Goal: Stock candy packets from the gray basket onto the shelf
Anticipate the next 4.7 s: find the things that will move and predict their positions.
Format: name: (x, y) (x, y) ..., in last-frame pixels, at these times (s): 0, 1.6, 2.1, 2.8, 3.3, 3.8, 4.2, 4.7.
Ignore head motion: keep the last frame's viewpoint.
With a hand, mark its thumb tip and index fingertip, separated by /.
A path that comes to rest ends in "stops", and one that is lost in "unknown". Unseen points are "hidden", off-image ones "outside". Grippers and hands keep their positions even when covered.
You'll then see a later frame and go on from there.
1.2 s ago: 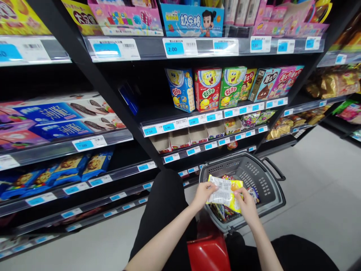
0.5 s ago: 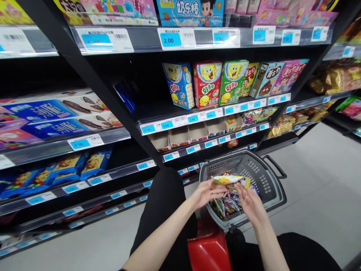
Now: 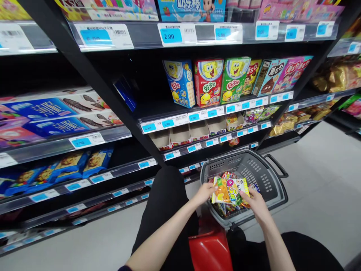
yellow candy packet: hidden (221, 189) (236, 177) (221, 191) (224, 194) (220, 221) (224, 208) (216, 186)
left hand: (216, 187)/(215, 195) (235, 113)/(233, 117) (238, 195)/(242, 191) (212, 193)/(212, 178) (215, 191)/(215, 184) (217, 200)/(225, 209) (220, 206)/(230, 201) (214, 188)/(220, 181)
right hand: (240, 192)/(238, 191) (228, 187)/(227, 185) (240, 174)/(235, 175) (229, 195)/(230, 181) (235, 188)/(232, 186) (228, 199)/(227, 201) (238, 186)/(237, 185) (224, 191)/(227, 186)

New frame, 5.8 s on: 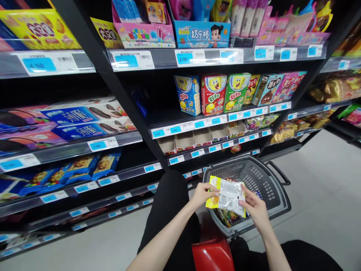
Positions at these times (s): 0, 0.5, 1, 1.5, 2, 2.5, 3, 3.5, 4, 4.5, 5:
yellow candy packet: (227, 196) (227, 197) (228, 194) (225, 196) (230, 189) (226, 192) (222, 188) (228, 195) (229, 194) (229, 197) (231, 199)
left hand: (218, 194)/(219, 191) (221, 194)/(218, 194) (219, 190)/(217, 193) (218, 191)/(216, 187) (218, 192)/(219, 193) (216, 187)/(217, 187) (223, 197)/(227, 193) (224, 201)/(225, 187) (223, 195)/(222, 185) (222, 192)/(222, 194) (219, 190)/(219, 189)
right hand: (239, 201)/(240, 186) (240, 202)/(238, 192) (243, 193)/(240, 194) (240, 195)/(239, 192) (242, 195)/(243, 198) (240, 195)/(241, 201) (223, 205)/(220, 208) (241, 199)/(247, 180) (239, 197)/(238, 194) (240, 192)/(241, 199) (243, 192)/(245, 191)

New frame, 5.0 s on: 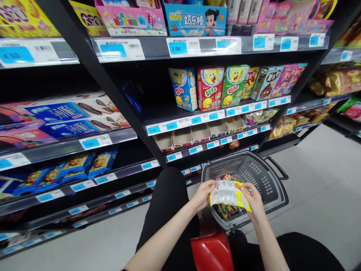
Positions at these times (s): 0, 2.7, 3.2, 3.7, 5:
right hand: (241, 188)/(243, 187) (224, 185)/(226, 182) (227, 184)/(228, 183) (235, 188)/(232, 183) (249, 176)/(243, 173)

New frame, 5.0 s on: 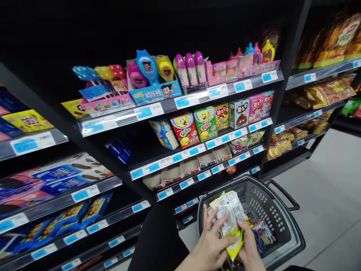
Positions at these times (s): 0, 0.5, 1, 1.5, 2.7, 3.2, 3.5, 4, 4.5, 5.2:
yellow candy packet: (225, 218) (203, 228) (187, 230) (192, 264) (216, 237) (218, 235) (216, 236) (222, 235) (219, 236) (223, 235)
yellow candy packet: (237, 211) (214, 247) (234, 230) hidden (233, 270) (226, 264) (229, 266) (235, 263) (236, 269) outside
left hand: (225, 248)/(236, 237) (202, 228)/(201, 212) (184, 228)/(187, 212) (190, 260)/(202, 235) (207, 243)/(213, 230) (211, 233)/(212, 234) (206, 231)/(206, 226) (207, 233)/(211, 233) (216, 248)/(220, 226) (210, 242)/(210, 213)
right hand: (235, 220)/(230, 215) (212, 240)/(211, 223) (235, 233)/(237, 227) unknown

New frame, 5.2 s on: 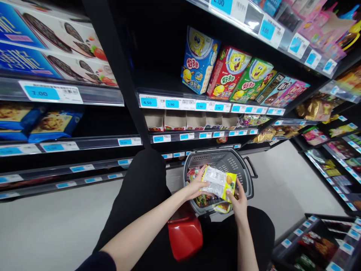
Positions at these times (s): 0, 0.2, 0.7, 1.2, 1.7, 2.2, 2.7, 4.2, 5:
yellow candy packet: (223, 207) (224, 205) (224, 204) (223, 205) (219, 202) (223, 210) (226, 207) (212, 193) (217, 191)
left hand: (212, 185)/(208, 166) (213, 185)/(211, 167) (210, 181)/(212, 179) (210, 178)/(210, 180) (208, 177)/(207, 180) (206, 179)/(209, 176) (208, 182)/(204, 188) unknown
right hand: (228, 191)/(237, 179) (230, 191)/(238, 180) (230, 190)/(229, 188) (229, 191)/(230, 187) (229, 186)/(228, 192) (233, 192)/(229, 189) (229, 190)/(231, 198) (218, 184)/(216, 185) (225, 187)/(224, 186)

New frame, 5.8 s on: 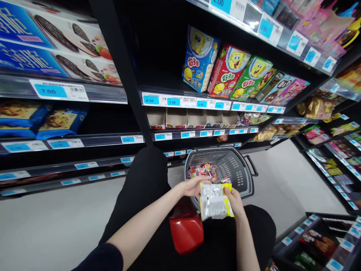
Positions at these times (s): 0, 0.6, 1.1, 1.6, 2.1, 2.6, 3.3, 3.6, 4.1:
yellow candy packet: (217, 201) (210, 173) (214, 183) (215, 187) (214, 186) (215, 186) (213, 187) (213, 184) (214, 189)
left hand: (210, 181)/(213, 189) (211, 175)/(212, 168) (209, 185)/(212, 168) (212, 184)/(210, 184) (211, 183)/(208, 184) (212, 184)/(209, 183) (212, 182)/(211, 175) (212, 181)/(211, 178) (215, 185)/(214, 181)
right hand: (223, 188)/(221, 191) (217, 188)/(223, 176) (223, 190)/(235, 175) (227, 190)/(225, 186) (226, 185)/(225, 190) (228, 185)/(229, 191) (228, 187)/(231, 181) (226, 187)/(227, 191) (225, 191)/(226, 186)

